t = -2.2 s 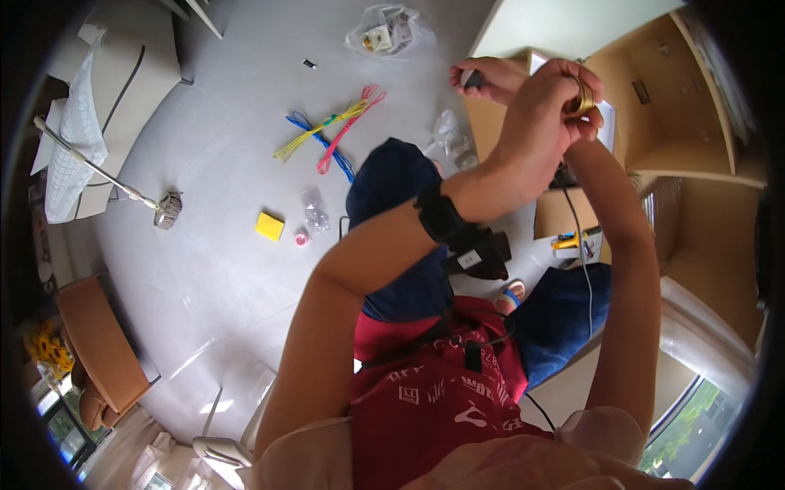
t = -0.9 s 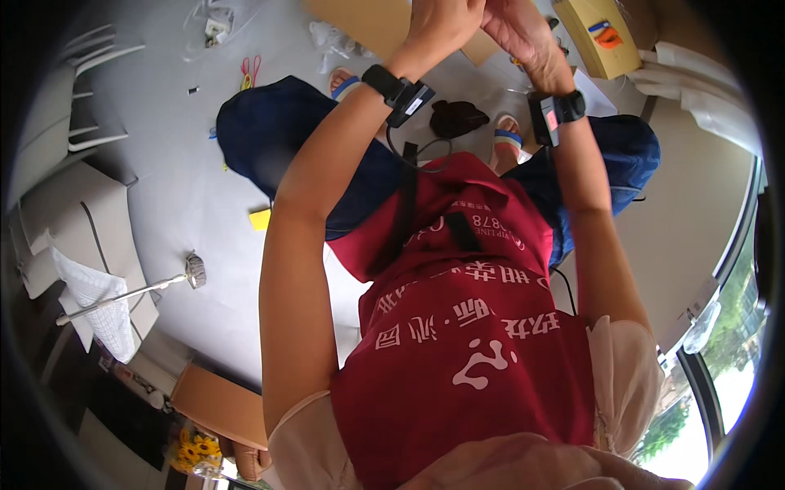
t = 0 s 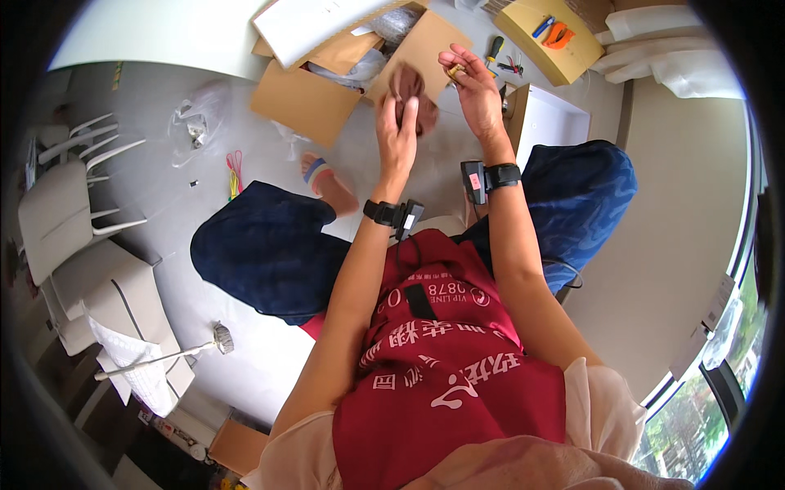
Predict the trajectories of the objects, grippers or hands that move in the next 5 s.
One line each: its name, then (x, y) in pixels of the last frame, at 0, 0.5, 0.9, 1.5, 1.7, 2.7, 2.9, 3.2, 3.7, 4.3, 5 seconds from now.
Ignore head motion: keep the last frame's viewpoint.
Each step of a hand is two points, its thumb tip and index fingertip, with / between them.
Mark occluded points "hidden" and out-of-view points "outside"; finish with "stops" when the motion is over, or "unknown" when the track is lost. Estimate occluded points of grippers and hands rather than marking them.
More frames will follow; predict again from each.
round brass fitting: (455, 73) (401, 89) (421, 79) (406, 91) (400, 96) (375, 119) (375, 119) (376, 118) (377, 118) hidden hidden
brown cloth: (411, 96) (372, 74) (441, 109) (402, 134) (370, 146) (302, 155) (377, 143) (379, 161) (365, 161) (359, 152) (368, 143)
left hand: (423, 102)/(416, 86) (375, 56)/(376, 42) (422, 121)/(426, 98) (402, 119)/(399, 103) (368, 115)/(362, 101) (309, 134)/(304, 120) (372, 138)/(376, 124) (374, 143)/(369, 128) (351, 144)/(342, 135) (353, 139)/(356, 122) (364, 153)/(358, 130)
right hand: (456, 74)/(452, 48) (408, 93)/(398, 71) (438, 76)/(414, 70) (416, 86)/(394, 82) (398, 97)/(395, 68) (373, 136)/(372, 76) (368, 141)/(364, 85) (381, 140)/(382, 66) (385, 135)/(370, 74) (370, 140)/(363, 82) (382, 129)/(374, 77)

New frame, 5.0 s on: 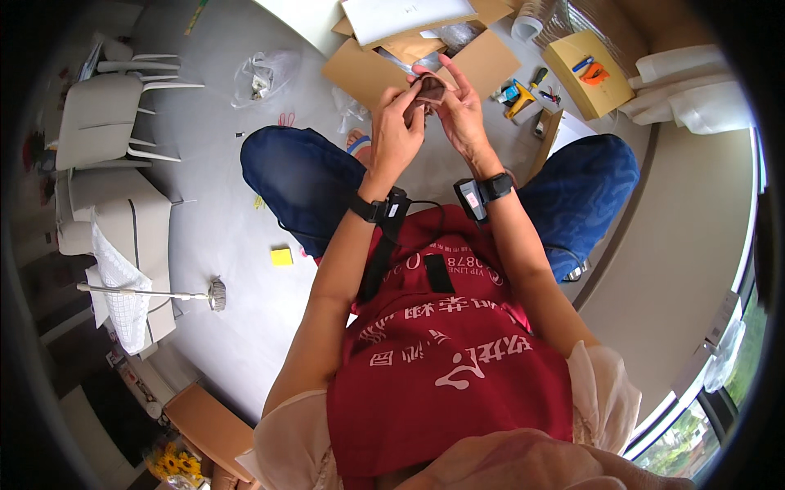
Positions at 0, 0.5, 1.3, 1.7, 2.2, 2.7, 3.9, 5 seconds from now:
round brass fitting: hidden hidden (440, 97) (433, 47) hidden hidden hidden hidden
brown cloth: (427, 92) (439, 92) (402, 115) (350, 69) (359, 57) (355, 46) (366, 43) (399, 95)
left hand: (420, 105)/(419, 87) (427, 110)/(431, 83) (404, 99)/(414, 86) (355, 43)/(365, 33) (362, 44)/(373, 30) (354, 40)/(365, 26) (360, 44)/(371, 29) (398, 65)/(403, 59)
right hand: (438, 93)/(441, 56) (435, 96)/(427, 58) (450, 89)/(437, 81) (424, 51)/(428, 45) (430, 83)/(432, 83) (426, 78)/(426, 77) (421, 79)/(420, 78) (631, 143)/(626, 151)

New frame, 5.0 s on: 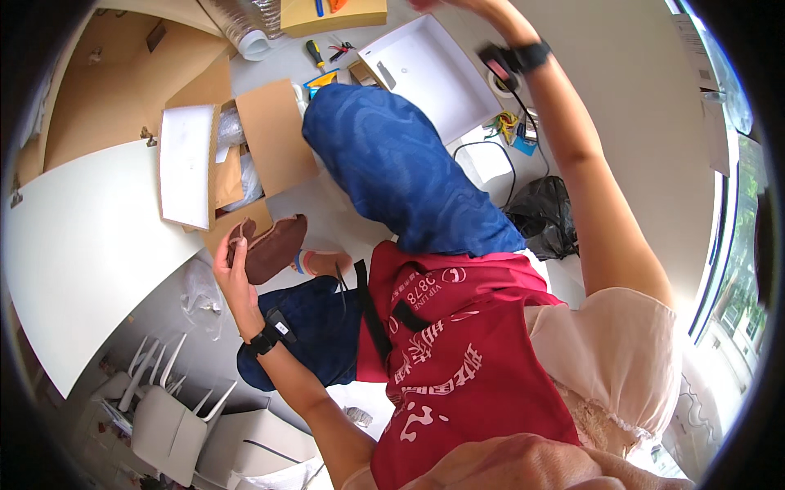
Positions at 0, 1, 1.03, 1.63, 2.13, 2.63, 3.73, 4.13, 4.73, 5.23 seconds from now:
brown cloth: (270, 247) (271, 229) (271, 228) (267, 228) (268, 229) (281, 219) hidden hidden hidden hidden
flat metal blade: hidden (382, 73) (382, 73) (382, 73) (383, 79) (399, 74) (319, 81) (315, 97) stops
left hand: (241, 238)/(237, 225) (255, 225)/(255, 219) (254, 225)/(254, 218) (249, 224)/(250, 217) (250, 224)/(250, 217) (262, 213)/(262, 206) (325, 93)/(323, 95) (322, 111)/(320, 113) stops
right hand: (434, 16)/(440, 24) (388, 79)/(392, 77) (388, 78)/(391, 77) (383, 80)/(387, 77) (381, 82)/(385, 79) (401, 75)/(402, 73) (401, 64)/(397, 56) (384, 87)/(389, 76) (393, 85)/(379, 70) (396, 90)/(380, 73)

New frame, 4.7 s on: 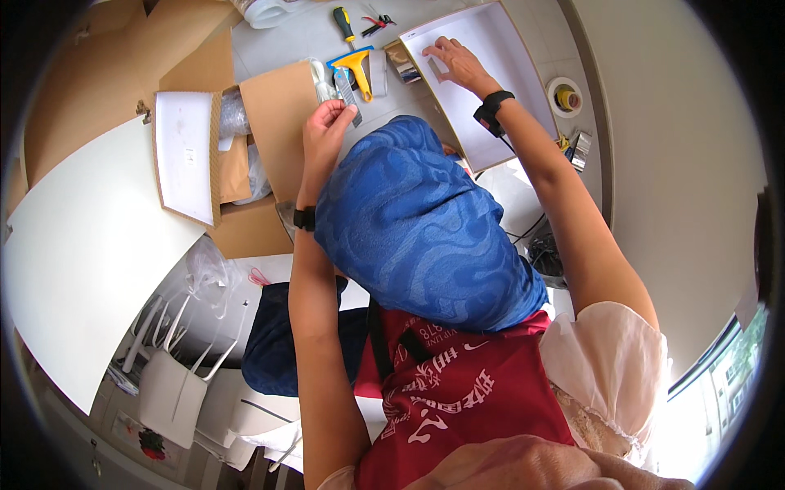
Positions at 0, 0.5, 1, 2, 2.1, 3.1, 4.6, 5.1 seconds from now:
brown cloth: hidden hidden hidden (348, 206) (348, 206) (348, 206) (316, 149) (306, 164)
flat metal blade: (346, 94) (344, 96) (341, 96) (290, 90) (278, 119) (342, 114) hidden (370, 66)
flat metal blade: (435, 69) (435, 69) (438, 68) (417, 40) (383, 55) (286, 162) hidden hidden
left hand: (354, 106)/(349, 107) (352, 107)/(348, 107) (348, 108)/(346, 108) (295, 113)/(291, 111) (284, 141)/(281, 140) (337, 131)/(339, 135) (341, 101)/(325, 102) (321, 130)/(310, 124)
right hand: (441, 72)/(427, 52) (443, 78)/(428, 56) (446, 71)/(437, 53) (430, 25)/(426, 17) (398, 38)/(394, 31) (329, 112)/(332, 109) (353, 69)/(346, 67) (358, 41)/(356, 42)

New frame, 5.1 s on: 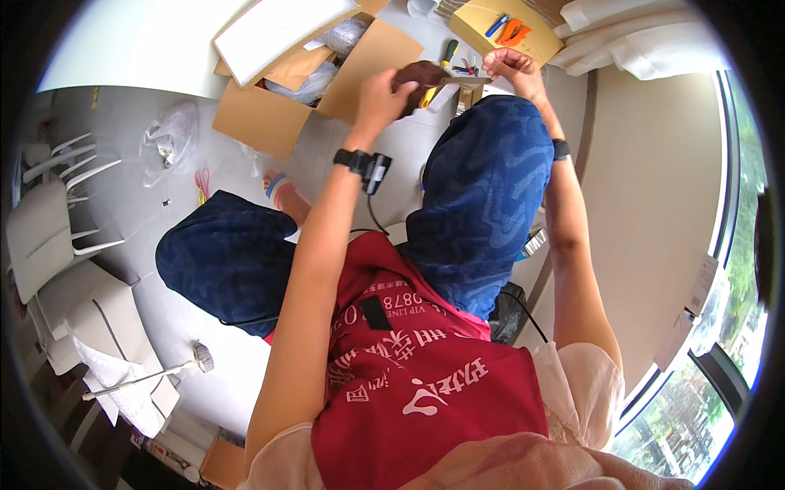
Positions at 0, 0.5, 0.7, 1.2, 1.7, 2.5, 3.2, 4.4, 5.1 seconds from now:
brown cloth: (418, 82) (369, 79) (362, 105) (366, 115) (374, 135) (400, 75) (345, 100) (217, 129) (151, 125)
flat metal blade: (466, 81) (424, 131) (424, 131) (424, 131) (418, 136) hidden hidden hidden (300, 94)
left hand: (415, 84)/(406, 77) (373, 74)/(364, 74) (373, 100)/(367, 99) (378, 118)/(370, 118) (384, 141)/(378, 137) (412, 90)/(402, 79) (386, 75)/(359, 74) (285, 77)/(282, 75) (156, 83)/(166, 75)
right hand: (487, 60)/(484, 60) (503, 72)/(507, 70) (461, 109)/(461, 103) (435, 141)/(432, 137) (436, 144)/(432, 141) (421, 75)/(416, 68) (406, 41)/(406, 37) (305, 74)/(311, 71) (323, 91)/(330, 89)

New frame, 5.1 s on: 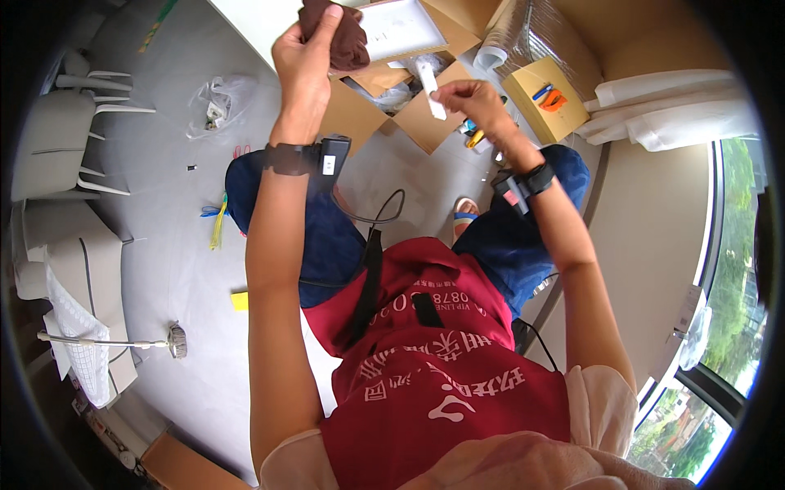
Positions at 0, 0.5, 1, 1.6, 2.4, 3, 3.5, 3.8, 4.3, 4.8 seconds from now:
brown cloth: (340, 37) (292, 37) (296, 40) (316, 44) (314, 46) (310, 48) (318, 48) stops
flat metal blade: (430, 89) (395, 38) (388, 40) stops
left hand: (330, 14)/(330, 15) (283, 16)/(289, 20) (287, 15)/(286, 18) (309, 15)/(306, 26) (307, 17)/(303, 29) (305, 19)/(300, 30) (313, 20)/(308, 31) stops
right hand: (435, 97)/(437, 98) (390, 42)/(395, 43) (503, 26)/(497, 29) (495, 150)/(496, 150) (492, 150)/(494, 148) (482, 161)/(482, 163) (483, 152)/(483, 145) (487, 155)/(486, 155) (478, 147)/(486, 135) (481, 142)/(487, 132)

